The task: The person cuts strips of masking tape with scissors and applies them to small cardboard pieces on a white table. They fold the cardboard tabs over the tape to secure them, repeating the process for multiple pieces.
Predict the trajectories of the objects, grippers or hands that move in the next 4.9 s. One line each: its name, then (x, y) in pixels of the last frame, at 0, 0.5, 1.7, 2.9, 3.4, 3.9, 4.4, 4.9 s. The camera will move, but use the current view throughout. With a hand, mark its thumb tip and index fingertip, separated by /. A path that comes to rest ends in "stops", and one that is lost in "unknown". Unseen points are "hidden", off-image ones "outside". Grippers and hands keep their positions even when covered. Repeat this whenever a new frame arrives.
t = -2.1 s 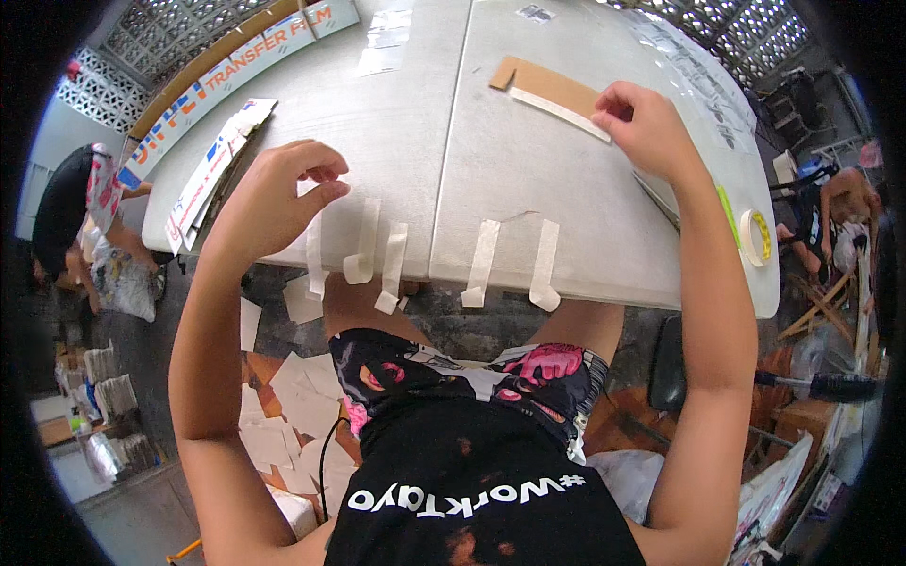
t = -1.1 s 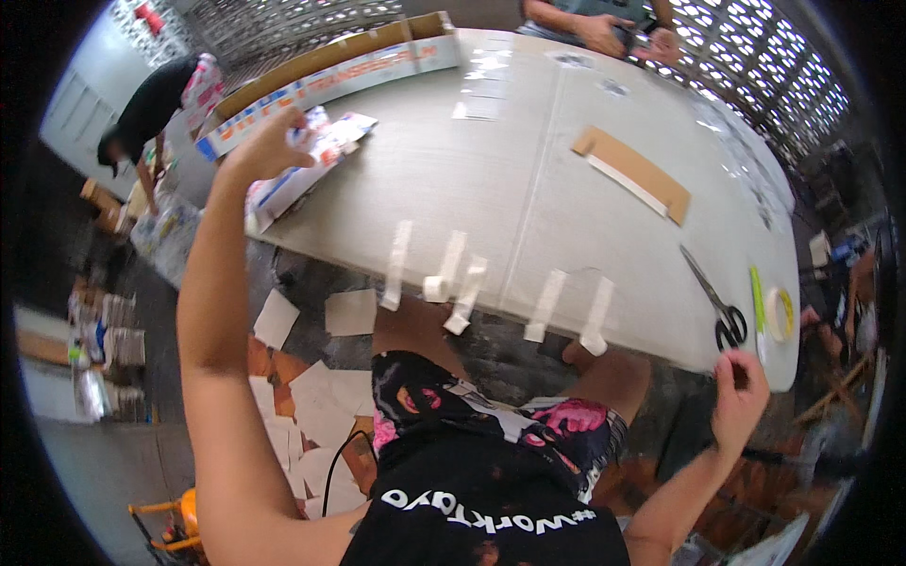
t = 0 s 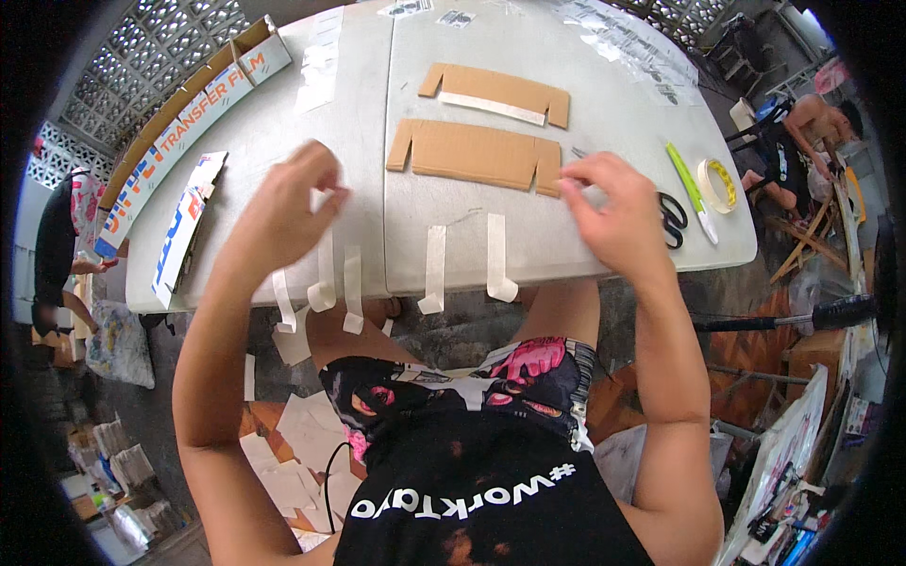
slotted brown cardboard piece: (476, 156) (476, 156) (476, 156) (476, 156) (476, 156) (476, 156) (470, 180) (472, 186)
masking tape strip: (497, 256) hidden (465, 157) (466, 201) (467, 201) (467, 201) (462, 198) (470, 200)
left hand: (339, 194)/(324, 182) (501, 268)/(500, 249) (412, 160)/(416, 137) (403, 208)/(391, 178) (401, 207)/(391, 179) (399, 200)/(395, 190) (407, 190)/(409, 142) (408, 193)/(417, 138)
right hand: (570, 188)/(575, 176) (541, 193)/(541, 177) (523, 156)/(532, 176) (531, 200)/(548, 208) (533, 201)/(550, 211) (533, 202)/(549, 210) (532, 198)/(547, 210) (546, 192)/(569, 201)

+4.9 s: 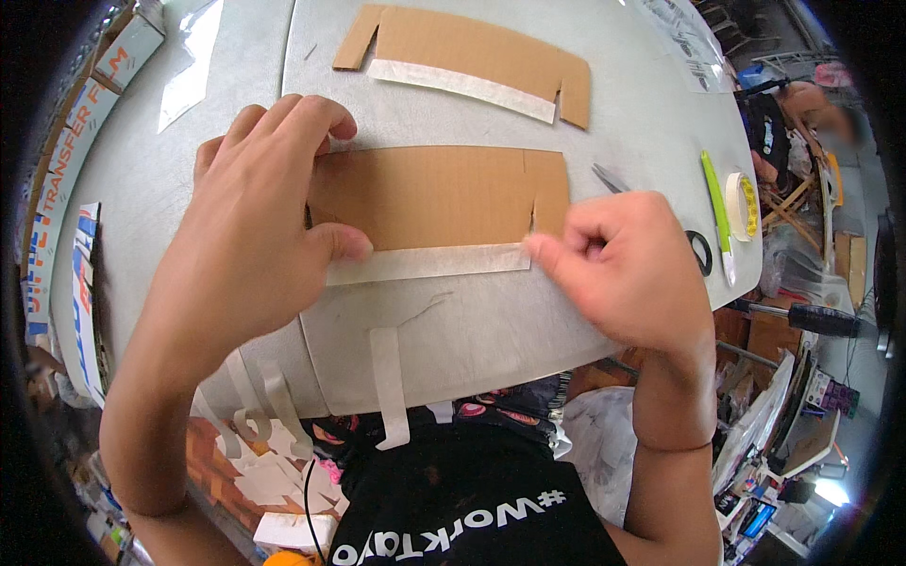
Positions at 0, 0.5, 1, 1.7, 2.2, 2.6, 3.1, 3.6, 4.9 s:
slotted brown cardboard piece: (429, 201) (401, 78) (485, 267) (506, 201) (492, 230) (190, 260) (320, 331) (336, 314) (400, 153)
masking tape strip: (432, 262) (460, 121) (509, 323) (554, 230) (518, 271) (329, 269) (370, 341) (367, 333) (418, 190)
black-handled scissors: (665, 229) (665, 229) (665, 229) (665, 229) (652, 220) (609, 356) (549, 360) (534, 355) (664, 204)
left hand: (331, 243)/(335, 152) (354, 199)/(305, 114) (425, 422)/(367, 324) (487, 377)/(405, 283) (440, 471)/(338, 293) outside/(141, 325) (315, 531)/(219, 369) (316, 508)/(227, 356) (333, 210)/(317, 181)
right hand: (549, 240)/(582, 256) (607, 178)/(593, 119) (619, 253)/(584, 211) (482, 380)/(497, 232) (680, 265)/(677, 227) (565, 440)/(607, 372) (523, 450)/(549, 378) (521, 437)/(549, 367) (676, 257)/(680, 219)

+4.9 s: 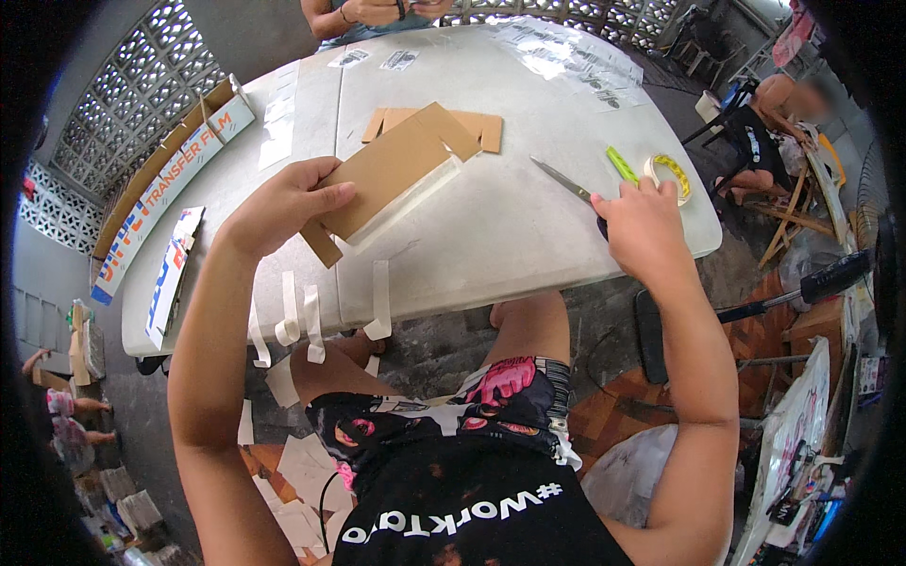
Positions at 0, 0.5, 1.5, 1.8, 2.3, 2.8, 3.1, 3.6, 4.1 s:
slotted brown cardboard piece: (389, 173) (407, 200) (429, 111) stops
slotted brown cardboard piece: (173, 273) (173, 273) (173, 273) (173, 273) (173, 273) (169, 268) (171, 263) (286, 187) (455, 173)
masking tape strip: (406, 202) (416, 238) (431, 127) stops
left hand: (357, 189)/(352, 193) (389, 213)/(391, 213) (257, 229)/(254, 206) (237, 280)/(231, 255) (204, 275)/(192, 259) (175, 302)/(163, 293) (168, 301)/(156, 288) (259, 204)/(296, 149) (362, 301)/(361, 262)
right hand: (603, 227)/(597, 199) (465, 234)/(465, 216) (467, 91)/(471, 94) (482, 92)/(487, 89) (569, 193)/(574, 188) (536, 221)/(540, 215) (528, 242)/(529, 234) (388, 207)/(384, 198) (514, 171)/(513, 151)

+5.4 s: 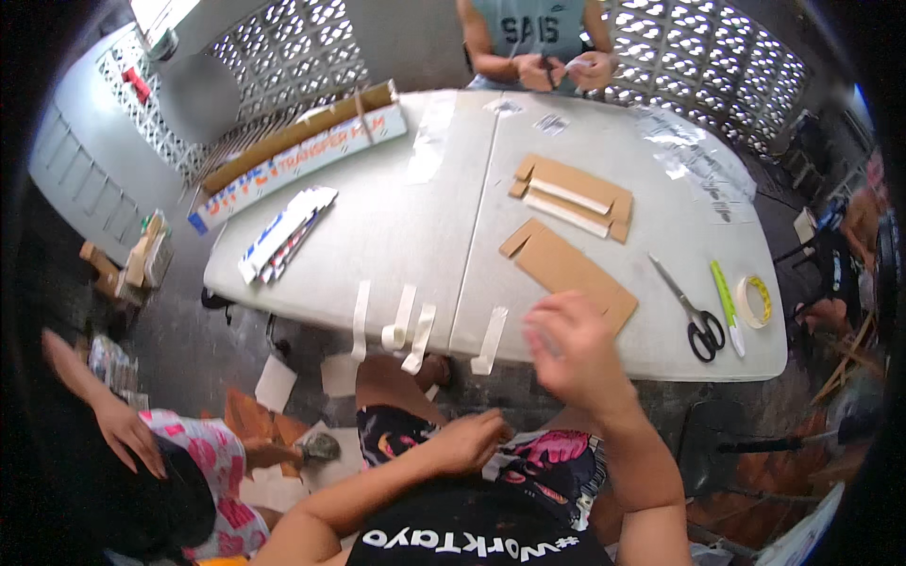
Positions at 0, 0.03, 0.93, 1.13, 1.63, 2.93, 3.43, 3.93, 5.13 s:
masking tape strip: (490, 340) (490, 340) (490, 340) (490, 340) (497, 411) (580, 391) (539, 393) (536, 367) (524, 358)
left hand: (505, 443)/(503, 439) (495, 444)/(498, 439) (451, 365)/(457, 360) (459, 355)/(474, 353) (481, 429)/(508, 414) (509, 351)/(520, 321) (538, 424)/(542, 379) (489, 357)/(494, 352) (467, 344)/(469, 313)

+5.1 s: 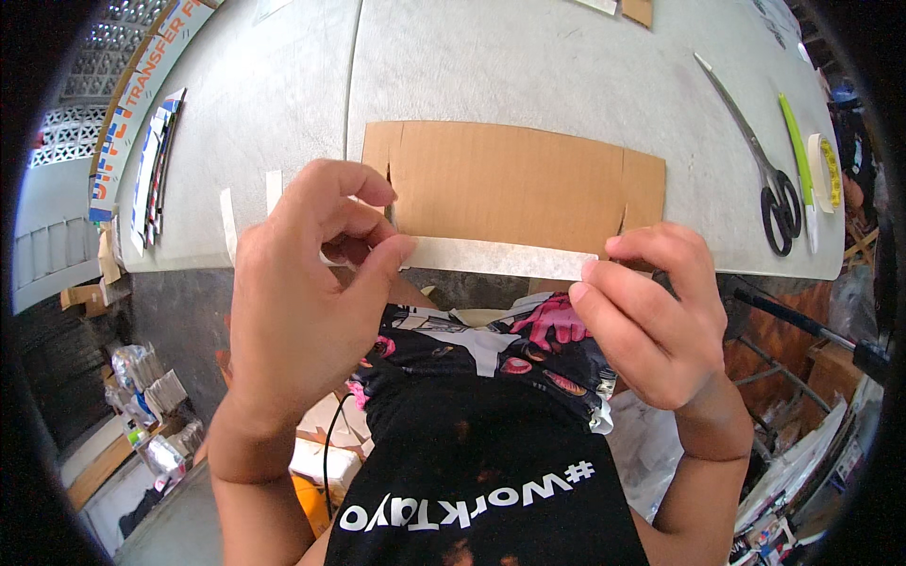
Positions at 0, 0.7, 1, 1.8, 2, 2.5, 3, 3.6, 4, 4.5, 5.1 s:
slotted brown cardboard piece: (510, 187) (510, 187) (510, 187) (517, 169) (520, 171) (525, 133) (521, 158) (551, 157) stops
masking tape strip: (498, 258) (500, 251) (507, 249) (510, 230) (515, 235) (537, 220) (513, 220) (538, 209) (528, 207) (520, 196) (525, 198)
left hand: (389, 251)/(376, 198) (392, 241)/(378, 189) (393, 234)/(381, 187) (427, 204)/(438, 102) (433, 214)/(418, 133) (464, 212)/(444, 77) (416, 226)/(473, 76) (420, 236)/(455, 189) (408, 214)/(445, 186) (430, 189)/(444, 163) (439, 183)/(443, 174)
right hand: (588, 316)/(587, 293) (593, 322)/(592, 289) (592, 309)/(589, 291) (585, 204)/(612, 131) (582, 201)/(597, 117) (554, 201)/(583, 74) (605, 213)/(593, 82) (641, 189)/(647, 87) (603, 258)/(619, 231) (606, 219)/(615, 201) (606, 224)/(617, 210)

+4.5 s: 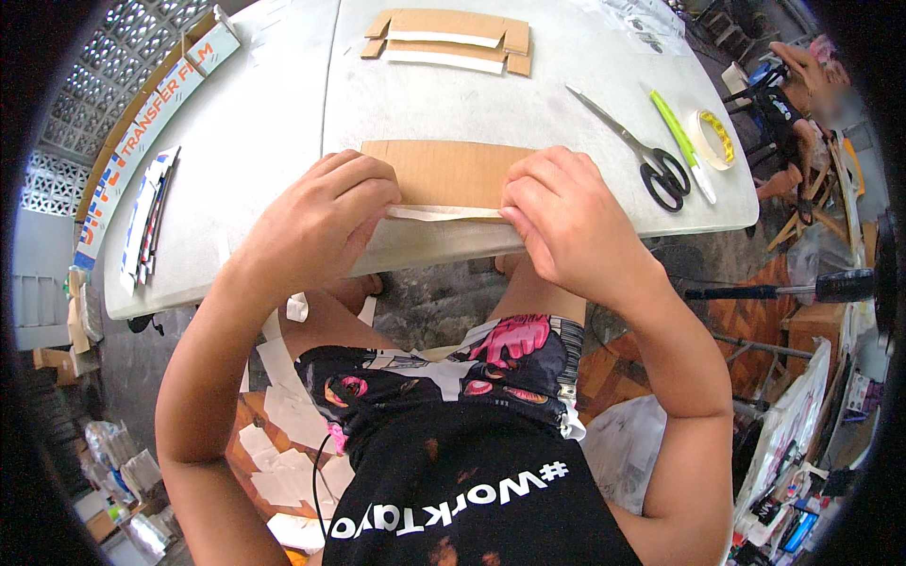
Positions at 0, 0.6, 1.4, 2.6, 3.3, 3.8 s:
masking tape strip: (446, 214) (449, 213) (452, 216) (456, 220) (461, 224) (461, 214)
left hand: (382, 216)/(390, 194) (388, 211)/(390, 202) (374, 234)/(381, 215) (370, 240)/(385, 211) (369, 246)/(400, 212) (406, 221)/(438, 176)
right hand: (511, 217)/(515, 203) (513, 222)/(518, 209) (519, 236)/(524, 223) (534, 234)/(530, 221) (547, 227)/(530, 221) (524, 184)/(523, 150)

